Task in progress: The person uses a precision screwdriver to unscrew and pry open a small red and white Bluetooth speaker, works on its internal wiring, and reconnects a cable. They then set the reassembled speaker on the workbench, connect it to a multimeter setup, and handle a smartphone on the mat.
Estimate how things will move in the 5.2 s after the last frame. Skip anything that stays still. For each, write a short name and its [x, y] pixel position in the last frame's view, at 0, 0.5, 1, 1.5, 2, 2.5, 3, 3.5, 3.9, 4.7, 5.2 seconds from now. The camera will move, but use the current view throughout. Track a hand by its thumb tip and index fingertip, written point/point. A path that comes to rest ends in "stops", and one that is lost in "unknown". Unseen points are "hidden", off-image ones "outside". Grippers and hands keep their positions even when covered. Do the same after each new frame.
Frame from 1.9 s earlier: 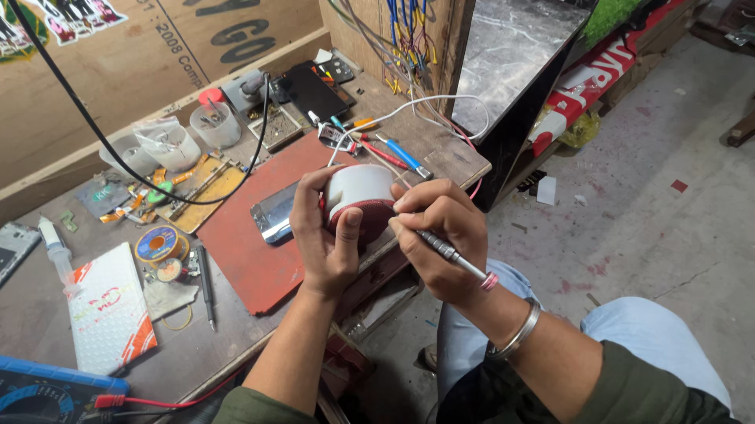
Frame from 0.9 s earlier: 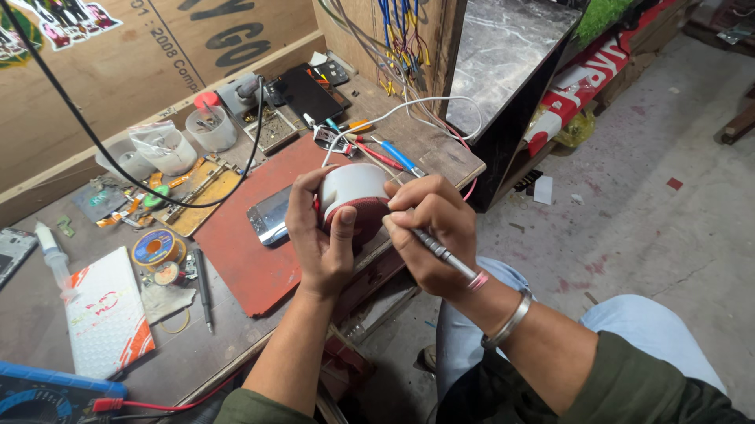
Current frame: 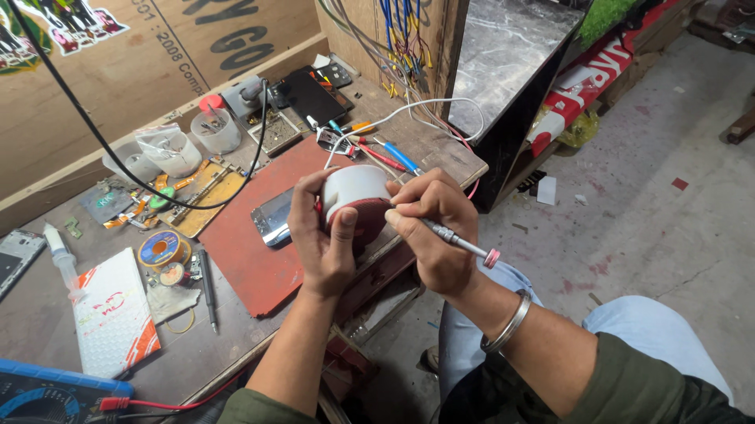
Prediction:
silver precision screwdriver with pink cap: [448, 236] [463, 250] [499, 240] [449, 218] [445, 231] [447, 228] [448, 233] [449, 226] [443, 230] [440, 245] [444, 241]
left hand: [355, 208]/[336, 175] [372, 212]/[346, 176] [347, 207]/[330, 168] [355, 219]/[341, 163] [362, 209]/[337, 165] [367, 209]/[338, 166] [366, 213]/[340, 171] [356, 214]/[334, 171] stops
right hand: [394, 213]/[408, 219] [408, 225]/[426, 231] [450, 224]/[475, 202] [408, 216]/[416, 205] [398, 224]/[409, 216] [402, 220]/[412, 212] [397, 218]/[417, 219] [403, 218]/[418, 216] [399, 221]/[413, 219] [390, 234]/[410, 232] [397, 229]/[415, 226]

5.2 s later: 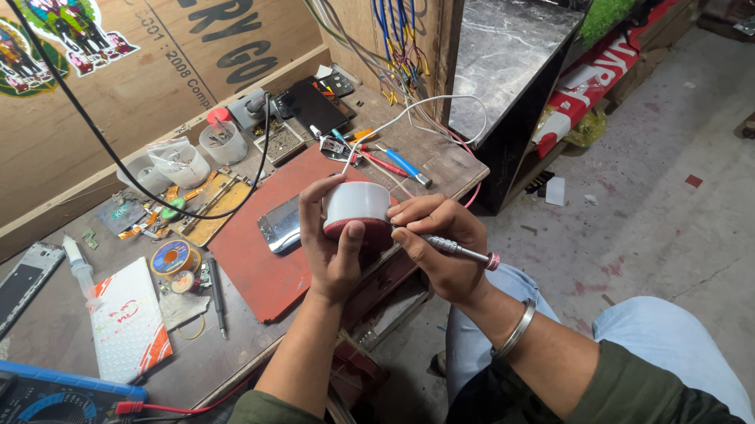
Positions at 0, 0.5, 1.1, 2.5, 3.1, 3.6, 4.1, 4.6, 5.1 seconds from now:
silver precision screwdriver with pink cap: [446, 245] [443, 247] [436, 257] [430, 245] [430, 250] [434, 246] [431, 251] [433, 259] [447, 244]
left hand: [359, 224]/[337, 180] [358, 224]/[336, 180] [355, 228]/[329, 183] [338, 223]/[327, 182] [342, 224]/[327, 182] [344, 221]/[329, 179] [345, 222]/[329, 180] [348, 219]/[331, 175] [353, 223]/[336, 180]
right hand: [400, 234]/[416, 231] [397, 236]/[415, 231] [379, 243]/[403, 242] [382, 241]/[399, 234] [381, 239]/[397, 235] [389, 237]/[404, 233] [383, 241]/[398, 235] [386, 237]/[397, 239] [401, 232]/[417, 231]

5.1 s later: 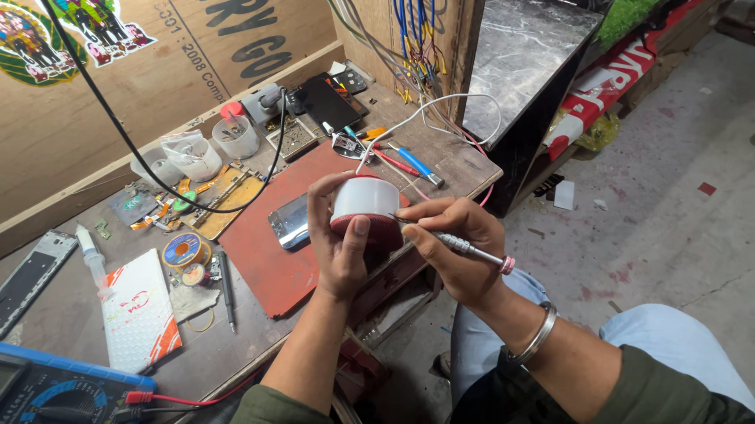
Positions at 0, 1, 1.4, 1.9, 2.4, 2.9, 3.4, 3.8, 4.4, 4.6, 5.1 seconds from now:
red and white Bluetooth speaker: [367, 210] [372, 207] [370, 207] [374, 204] [377, 207] [376, 207] [376, 200] [376, 207] [410, 204] [406, 199] [402, 198]
silver precision screwdriver with pink cap: [458, 245] [454, 249] [453, 237] [454, 244] [482, 213] [437, 225] [439, 232] [437, 230] [480, 225] [522, 228] [495, 207]
left hand: [364, 221]/[348, 178] [376, 216]/[356, 178] [373, 216]/[355, 176] [381, 213]/[360, 173] [379, 216]/[362, 176] [378, 219]/[362, 177] [379, 212]/[360, 173] [374, 217]/[360, 174] [414, 226]/[397, 171] [424, 225]/[387, 165] [428, 221]/[393, 165]
right hand: [412, 232]/[428, 231] [404, 230]/[424, 232] [406, 232]/[423, 228] [401, 227]/[424, 227] [453, 192]/[438, 179] [386, 223]/[416, 203] [387, 213]/[420, 207] [382, 238]/[421, 209] [425, 226]/[458, 204] [511, 203]/[483, 187] [450, 213]/[453, 202]

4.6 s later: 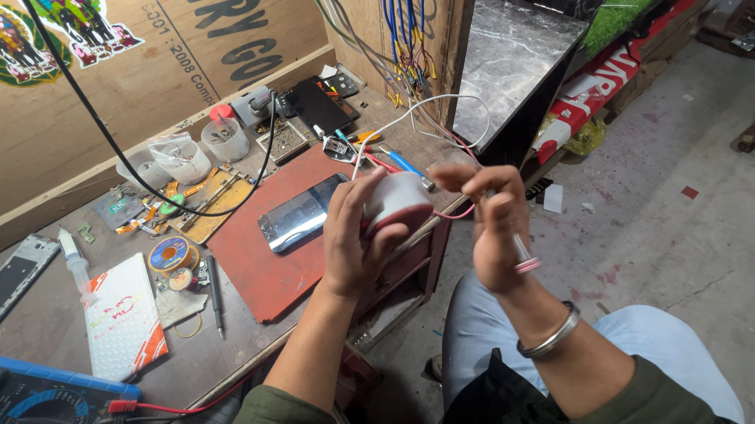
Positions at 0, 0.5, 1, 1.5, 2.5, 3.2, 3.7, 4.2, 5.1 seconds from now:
silver precision screwdriver with pink cap: [511, 231] [485, 211] [483, 213] [479, 211] [470, 207] [484, 206] [477, 203] [475, 205] [489, 202]
left hand: [414, 229]/[378, 169] [419, 224]/[383, 168] [421, 224]/[386, 170] [419, 226]/[384, 173] [417, 221]/[384, 169] [425, 224]/[394, 174] stops
right hand: [500, 206]/[473, 190] [440, 216]/[443, 206] [437, 219]/[450, 210] [432, 217]/[453, 214] [427, 213]/[442, 209] [435, 215]/[457, 213] [432, 211]/[446, 206] [429, 214]/[443, 209] [444, 206]/[461, 199]

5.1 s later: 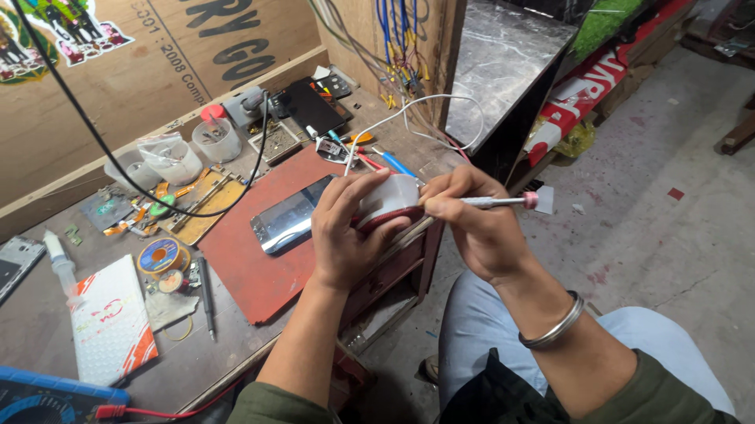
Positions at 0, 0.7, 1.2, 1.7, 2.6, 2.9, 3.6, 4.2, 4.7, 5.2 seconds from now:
red and white Bluetooth speaker: [387, 203] [385, 202] [388, 203] [389, 203] [387, 205] [390, 205] [391, 202] [391, 207] [379, 195] [374, 186]
silver precision screwdriver with pink cap: [481, 203] [475, 215] [477, 212] [479, 209] [477, 208] [478, 201] [507, 193] [457, 211] [421, 203] [418, 194]
left hand: [414, 221]/[384, 171] [399, 226]/[385, 169] [410, 225]/[392, 174] [406, 227]/[392, 176] [405, 227]/[390, 176] [410, 226]/[395, 178] [405, 222]/[392, 174] [407, 228]/[391, 173] [385, 210]/[373, 164] [379, 196]/[365, 158]
right hand: [437, 206]/[454, 200] [425, 223]/[435, 218] [427, 223]/[439, 219] [430, 226]/[447, 223] [425, 220]/[448, 221] [429, 217]/[458, 213] [472, 199]/[479, 197] [409, 224]/[398, 175] [388, 205]/[386, 170] [382, 193]/[377, 156]

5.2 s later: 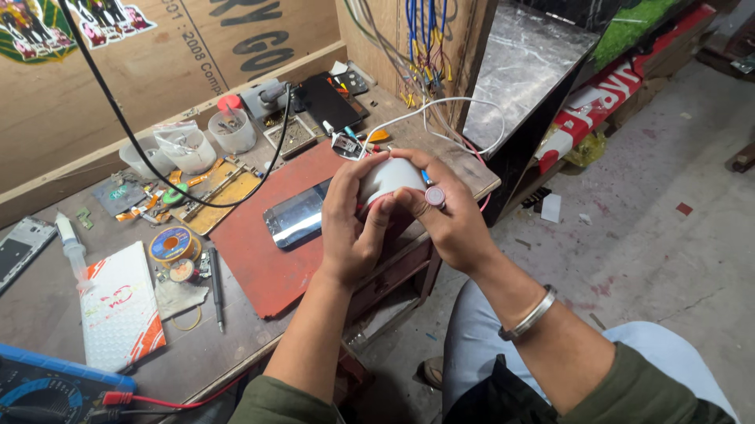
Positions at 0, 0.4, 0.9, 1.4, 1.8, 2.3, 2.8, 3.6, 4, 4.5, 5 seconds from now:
red and white Bluetooth speaker: [390, 185] [391, 190] [427, 161] [407, 174] [402, 182] [415, 192] [415, 196] [417, 195] [417, 203] stops
silver precision screwdriver with pink cap: [434, 196] [436, 208] [487, 165] [493, 188] [497, 203] [490, 209] [496, 207] [508, 203] [503, 222] stops
left hand: [396, 196]/[383, 157] [380, 202]/[374, 152] [391, 195]/[367, 157] [357, 182]/[359, 145] [366, 186]/[363, 145] [412, 212]/[384, 159] [427, 222]/[403, 162] [434, 226]/[413, 161] [443, 233]/[421, 169] stops
right hand: [398, 192]/[394, 155] [396, 224]/[405, 157] [458, 152]/[446, 162] [472, 184]/[446, 185] [453, 211]/[443, 183] [437, 222]/[439, 174] [443, 222]/[443, 166] [466, 218]/[470, 198] [461, 219]/[481, 212] [465, 220]/[485, 213] [465, 223]/[487, 217]

